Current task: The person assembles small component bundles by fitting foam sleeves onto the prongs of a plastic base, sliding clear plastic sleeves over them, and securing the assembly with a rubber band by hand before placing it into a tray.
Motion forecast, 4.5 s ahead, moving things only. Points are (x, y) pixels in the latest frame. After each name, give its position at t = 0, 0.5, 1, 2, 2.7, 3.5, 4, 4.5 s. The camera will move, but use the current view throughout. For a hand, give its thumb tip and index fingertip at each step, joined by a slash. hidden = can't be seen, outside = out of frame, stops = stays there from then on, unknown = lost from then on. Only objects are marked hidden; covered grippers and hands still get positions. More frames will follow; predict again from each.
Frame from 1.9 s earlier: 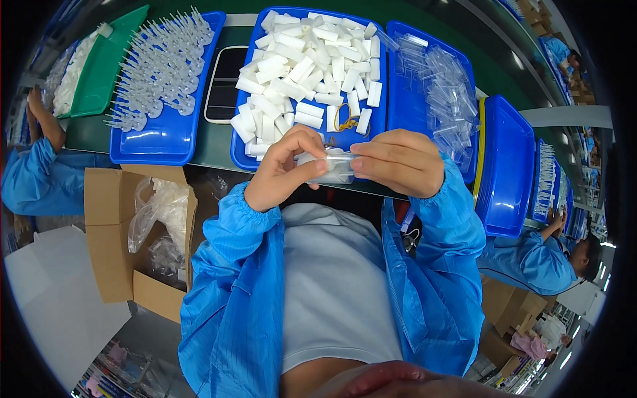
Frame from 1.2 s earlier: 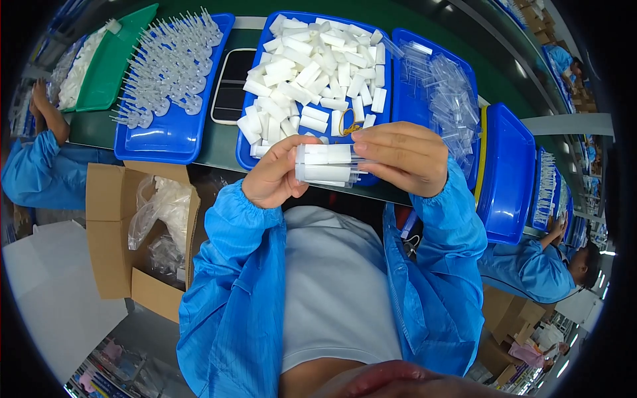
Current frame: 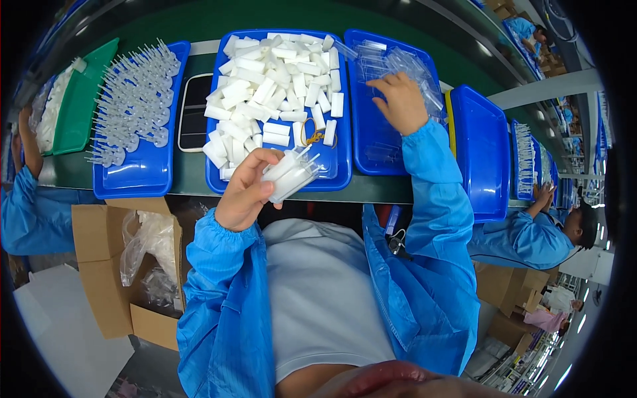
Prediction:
pronged plastic base with sleeved foam bundle: (290, 175) (282, 171) (287, 171) (285, 174) (288, 172) (293, 175) (295, 180) (295, 188)
clear plastic sleeve: hidden (367, 87) (311, 148) (300, 161) (307, 162) (310, 167) (308, 170) (308, 179)
left hand: (269, 182)/(275, 161) (271, 181)/(273, 155) (282, 183)/(279, 151) (292, 187)/(284, 165) (294, 185)/(287, 164) (292, 186)/(289, 167) (293, 190)/(293, 169) (293, 188)/(292, 178)
right hand: (376, 96)/(370, 84) (379, 93)/(375, 86) (331, 150)/(323, 140) (316, 174)/(309, 150) (319, 171)/(306, 129) (321, 180)/(300, 119) (337, 176)/(327, 164) (334, 184)/(325, 174)

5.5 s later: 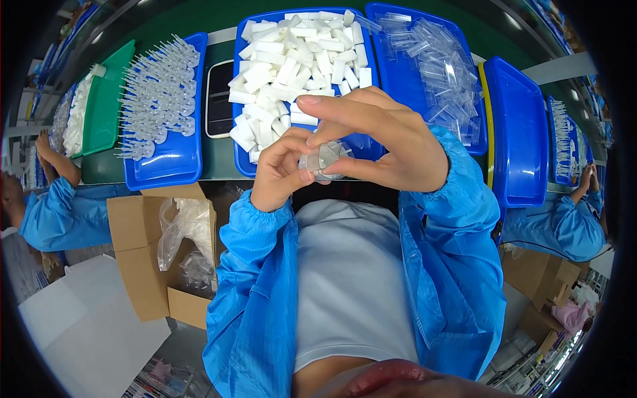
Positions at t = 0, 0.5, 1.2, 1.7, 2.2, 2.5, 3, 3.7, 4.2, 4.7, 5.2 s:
pronged plastic base with sleeved foam bundle: (324, 162) (322, 164) (317, 164) (326, 150) (275, 150) (286, 154) (293, 155) (307, 157) (255, 142) (305, 151) (300, 145)
clear plastic sleeve: (331, 153) (330, 152) (315, 152) (321, 142) hidden hidden hidden hidden hidden hidden hidden
yellow rubber band: hidden hidden hidden hidden (339, 118) (348, 113) (341, 126) (323, 149) (309, 168) (338, 136) (295, 164)
left hand: (315, 174)/(314, 148) (310, 172)/(316, 149) (278, 157)/(310, 136) (298, 155)/(318, 126) (304, 169)/(296, 123) (321, 164)/(305, 148) (327, 163)/(309, 147) (332, 160)/(316, 125) (275, 149)/(283, 125) (325, 162)/(296, 113) (321, 155)/(296, 105)
right hand: (329, 177)/(298, 107) (333, 174)/(304, 122) (348, 158)/(341, 141) (356, 132)/(336, 127) (342, 110)/(335, 104) (357, 106)/(367, 106) (362, 103)/(343, 86) (325, 180)/(288, 151) (337, 186)/(348, 177) (335, 158)/(299, 111) (306, 178)/(279, 132)

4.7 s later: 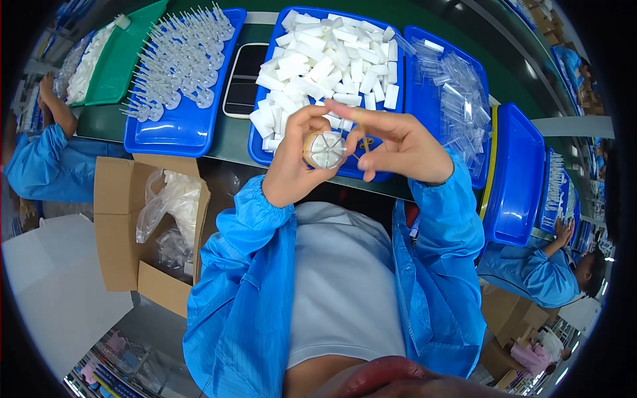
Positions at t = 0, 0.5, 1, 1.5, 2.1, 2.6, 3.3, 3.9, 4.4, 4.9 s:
pronged plastic base with sleeved foam bundle: (325, 149) (323, 142) (316, 134) (331, 126) (333, 132) (331, 131) (331, 133) (339, 132) (343, 148) (409, 146)
yellow rubber band: (364, 142) (313, 159) (316, 122) (331, 115) (332, 121) (331, 122) (330, 126) (328, 151) (323, 148) (396, 141)
left hand: (342, 164)/(327, 110) (339, 157)/(326, 103) (300, 113)/(334, 107) (316, 127)/(336, 113) (313, 127)/(334, 117) (317, 124)/(328, 109) (320, 128)/(331, 110) (331, 161)/(324, 106) (337, 168)/(339, 121) (319, 156)/(327, 136)
right hand: (360, 162)/(336, 109) (323, 176)/(309, 125) (327, 155)/(317, 107) (338, 156)/(337, 96) (331, 161)/(342, 105) (334, 162)/(332, 104) (336, 161)/(333, 110) (340, 164)/(340, 113) (349, 169)/(344, 122) (409, 170)/(425, 124)

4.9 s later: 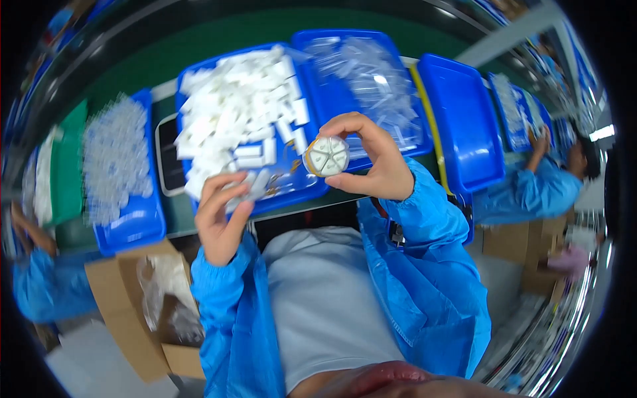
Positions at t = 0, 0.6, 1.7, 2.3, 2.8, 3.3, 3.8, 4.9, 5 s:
pronged plastic base with sleeved foam bundle: (326, 156) (447, 45) (443, 66) stops
pronged plastic base: hidden hidden (138, 194) (153, 188) (185, 189) (209, 185) (235, 189) (243, 190) (243, 192)
white foam sleeve: hidden hidden hidden (279, 122) (295, 119) (280, 139) (264, 160) (253, 181) (253, 182)
left hand: (250, 204)/(248, 184) (228, 214)/(227, 201) (155, 189)/(139, 185) (144, 200)/(138, 181) (173, 204)/(169, 176) (201, 195)/(196, 168) (226, 199)/(217, 166) (241, 204)/(235, 173) (239, 203)/(234, 173)
right hand: (333, 180)/(327, 131) (439, 45)/(453, 38) (313, 131)/(289, 113) (286, 127)/(280, 117) (299, 125)/(301, 116) (295, 142)/(289, 130) (289, 154)/(269, 151) (273, 146)/(271, 137) (273, 144)/(271, 136)

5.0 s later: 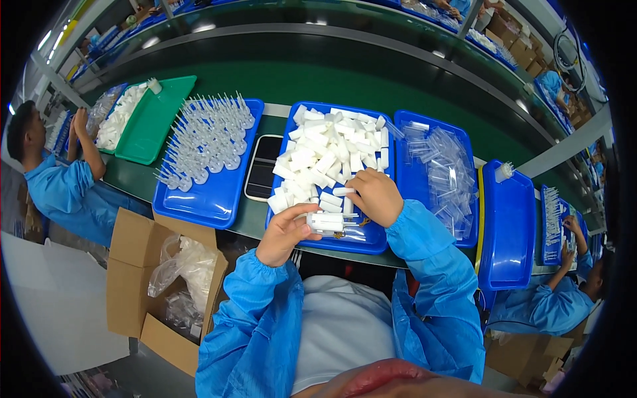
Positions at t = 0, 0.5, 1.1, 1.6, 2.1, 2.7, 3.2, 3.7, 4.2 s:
white foam sleeve: (328, 218) (326, 216) (322, 216) (321, 218) (316, 213) (320, 219) (333, 232) hidden hidden
white foam sleeve: (343, 191) (348, 196) (359, 195) (362, 181) (362, 197) (371, 195) (344, 214) (333, 227) (328, 220)
left hand: (311, 229)/(316, 204) (307, 224)/(313, 204) (305, 223)/(309, 198) (303, 224)/(307, 200) (298, 219)/(304, 198) (302, 225)/(305, 199) (315, 238)/(316, 207) (314, 240)/(320, 214) (311, 237)/(314, 211)
right hand: (352, 196)/(352, 189) (352, 198)/(350, 191) (361, 194)/(357, 188) (363, 188)/(364, 177) (366, 203)/(365, 193) (386, 202)/(378, 192) (367, 220)/(355, 215) (346, 193)/(341, 184) (332, 203)/(334, 195)

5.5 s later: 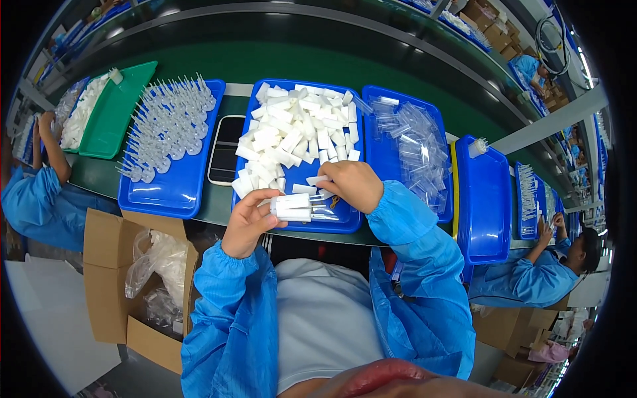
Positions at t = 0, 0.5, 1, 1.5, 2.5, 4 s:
pronged plastic base: (283, 207) (280, 197) (277, 199) (288, 208) (292, 205) (273, 196)
white foam sleeve: (318, 180) (326, 171) (330, 176) (313, 189) (299, 194) (281, 186)
left hand: (278, 219)/(278, 192) (272, 203)/(270, 174) (269, 208)/(264, 180) (282, 219)/(278, 189) (282, 209)/(287, 185) (263, 200)/(268, 178)
right hand: (324, 185)/(326, 178) (338, 179)/(336, 167) (345, 180)/(341, 172) (335, 192)/(326, 184) (349, 171)/(337, 156) (352, 176)/(349, 163)

